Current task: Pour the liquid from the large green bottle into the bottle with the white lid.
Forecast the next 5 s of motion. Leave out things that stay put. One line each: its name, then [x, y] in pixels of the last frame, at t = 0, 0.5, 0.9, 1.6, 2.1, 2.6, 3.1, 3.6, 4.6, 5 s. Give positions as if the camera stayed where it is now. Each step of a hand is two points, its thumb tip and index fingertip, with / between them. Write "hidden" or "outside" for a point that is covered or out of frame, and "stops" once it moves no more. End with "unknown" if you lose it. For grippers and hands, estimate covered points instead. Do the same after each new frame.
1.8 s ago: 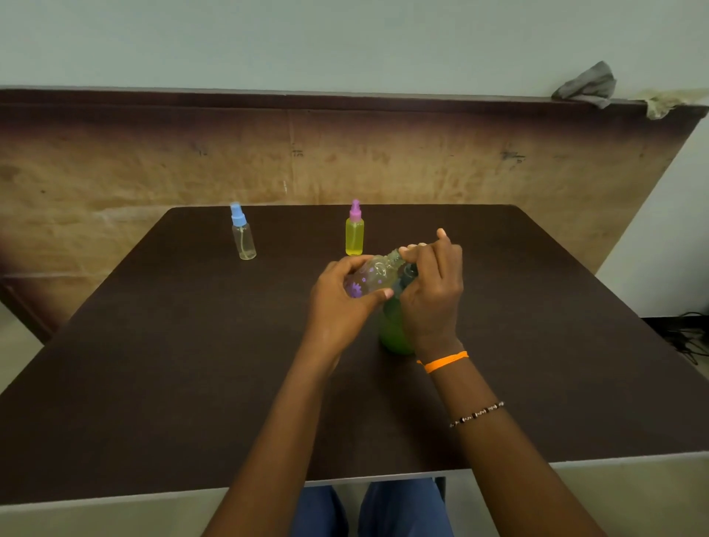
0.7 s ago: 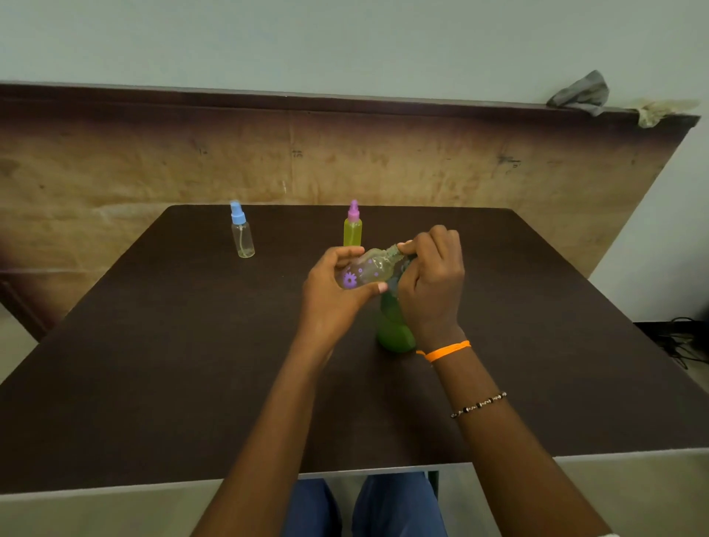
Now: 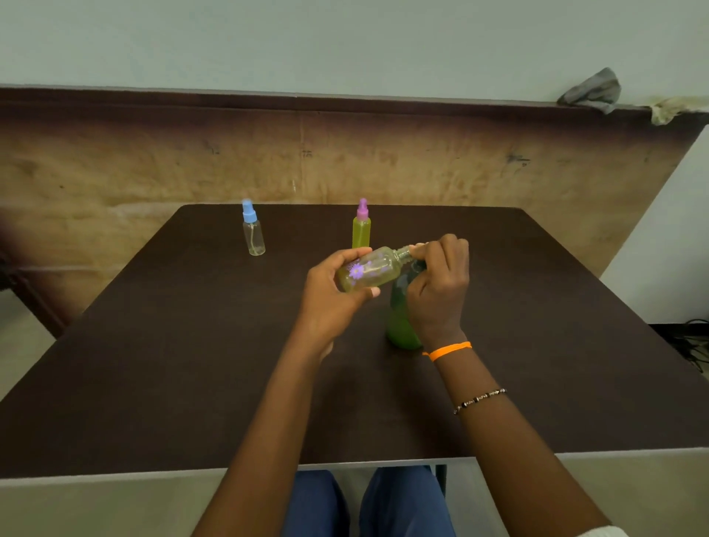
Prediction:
right hand: [435, 254]/[414, 257] [418, 260]/[412, 258] [417, 262]/[411, 261] [427, 253]/[415, 256] [424, 256]/[415, 259] [417, 265]/[413, 261] [419, 265]/[412, 257] [435, 254]/[417, 256] [437, 245]/[419, 249] [435, 246]/[419, 251]

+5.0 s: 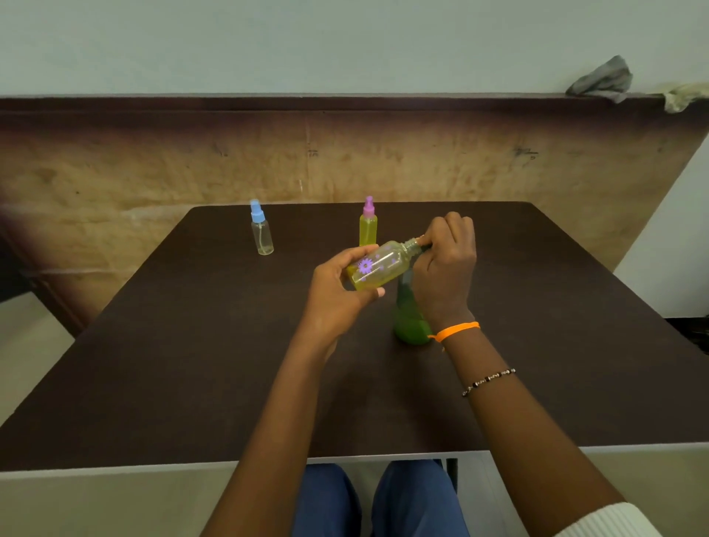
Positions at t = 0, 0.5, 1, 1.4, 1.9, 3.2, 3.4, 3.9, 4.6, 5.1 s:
right hand: [440, 242]/[424, 247] [439, 244]/[422, 248] [440, 241]/[423, 245] [440, 243]/[424, 250] [437, 240]/[423, 245] [429, 253]/[422, 256] [426, 245]/[423, 246] [422, 235]/[426, 244] [433, 248]/[424, 256] [429, 250]/[424, 252]

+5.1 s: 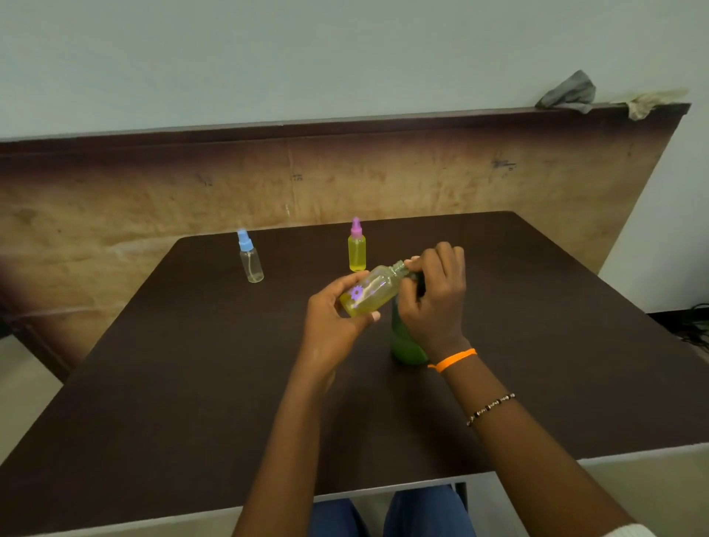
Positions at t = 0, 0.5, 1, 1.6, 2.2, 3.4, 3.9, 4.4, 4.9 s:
right hand: [418, 271]/[413, 273] [416, 269]/[413, 273] [414, 273]/[412, 274] [410, 261]/[414, 267] [413, 274]/[414, 276] [409, 258]/[414, 265] [418, 267]/[414, 269] [423, 273]/[414, 273] [428, 262]/[417, 269]

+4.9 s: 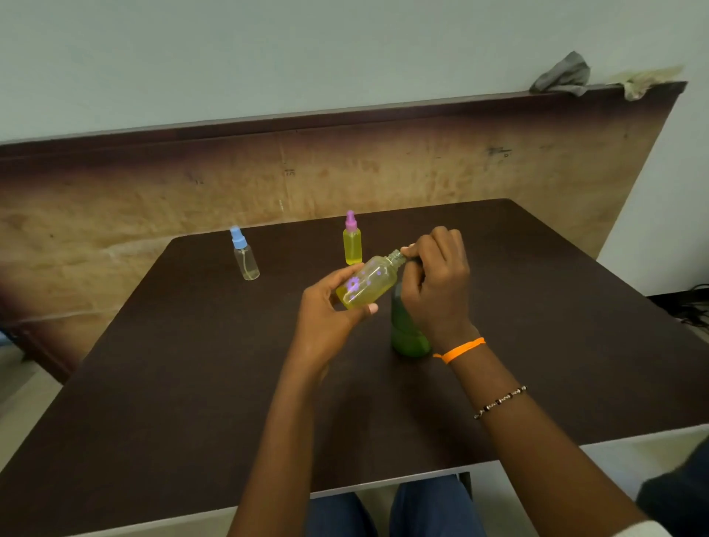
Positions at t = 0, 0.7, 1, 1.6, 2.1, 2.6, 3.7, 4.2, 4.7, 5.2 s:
right hand: [423, 253]/[412, 260] [421, 258]/[413, 268] [414, 275]/[405, 253] [419, 283]/[408, 256] [420, 277]/[411, 259] [422, 262]/[412, 262] [417, 263]/[415, 262] [418, 262]/[417, 265] [424, 261]/[417, 268] [415, 268]/[415, 271]

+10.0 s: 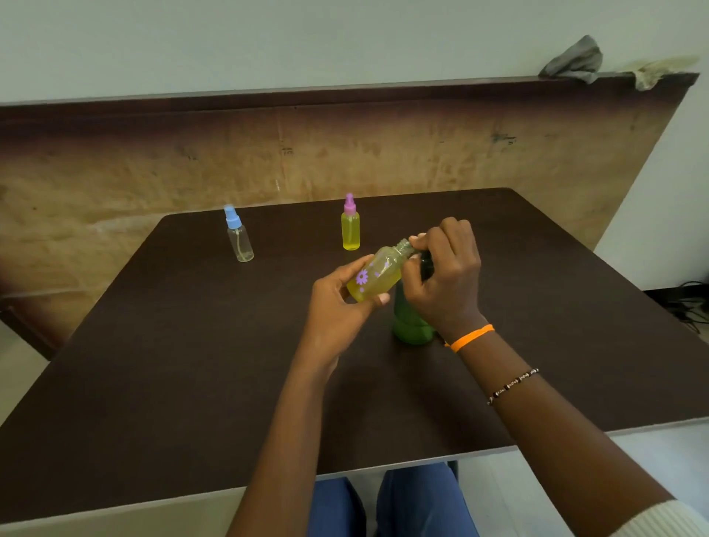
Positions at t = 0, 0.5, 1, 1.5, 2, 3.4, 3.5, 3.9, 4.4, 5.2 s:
right hand: [420, 248]/[420, 252] [425, 253]/[417, 250] [434, 245]/[419, 252] [430, 244]/[420, 247] [424, 247]/[420, 245] [426, 239]/[422, 245] [428, 242]/[423, 248] [429, 239]/[422, 245] [431, 241]/[423, 246] [423, 252]/[419, 248]

